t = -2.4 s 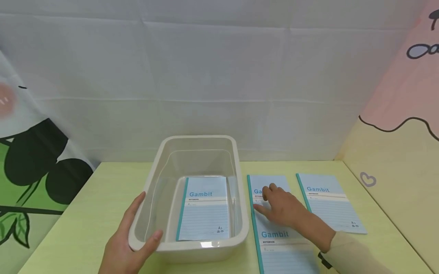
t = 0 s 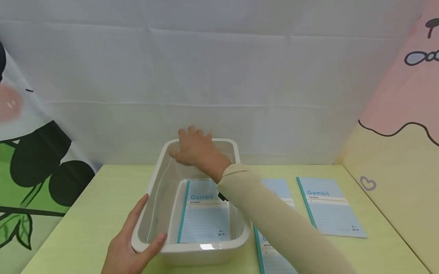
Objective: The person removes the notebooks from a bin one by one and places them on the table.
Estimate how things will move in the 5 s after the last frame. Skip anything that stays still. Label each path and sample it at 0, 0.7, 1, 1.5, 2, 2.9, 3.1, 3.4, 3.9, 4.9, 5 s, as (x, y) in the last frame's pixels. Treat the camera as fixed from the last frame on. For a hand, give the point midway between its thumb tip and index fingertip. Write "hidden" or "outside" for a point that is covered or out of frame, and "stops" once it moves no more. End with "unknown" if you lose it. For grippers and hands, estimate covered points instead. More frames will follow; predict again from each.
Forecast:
light blue Gambit notebook: (205, 210) (205, 210) (205, 210) (205, 210) (206, 210) (205, 204) (205, 199) (202, 190) (203, 176) (238, 149) (249, 154)
right hand: (171, 141) (174, 166) (174, 177) (178, 194) (181, 195) (178, 184) (178, 178) (178, 161) (179, 148) (213, 108) (224, 114)

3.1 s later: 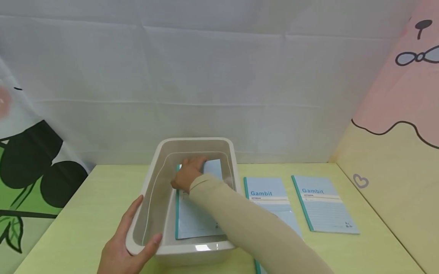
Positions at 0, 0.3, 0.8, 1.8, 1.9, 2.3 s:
light blue Gambit notebook: (201, 199) (198, 190) (199, 176) (234, 148) (245, 154) hidden
right hand: (174, 178) (173, 161) (175, 147) (209, 107) (219, 113) unknown

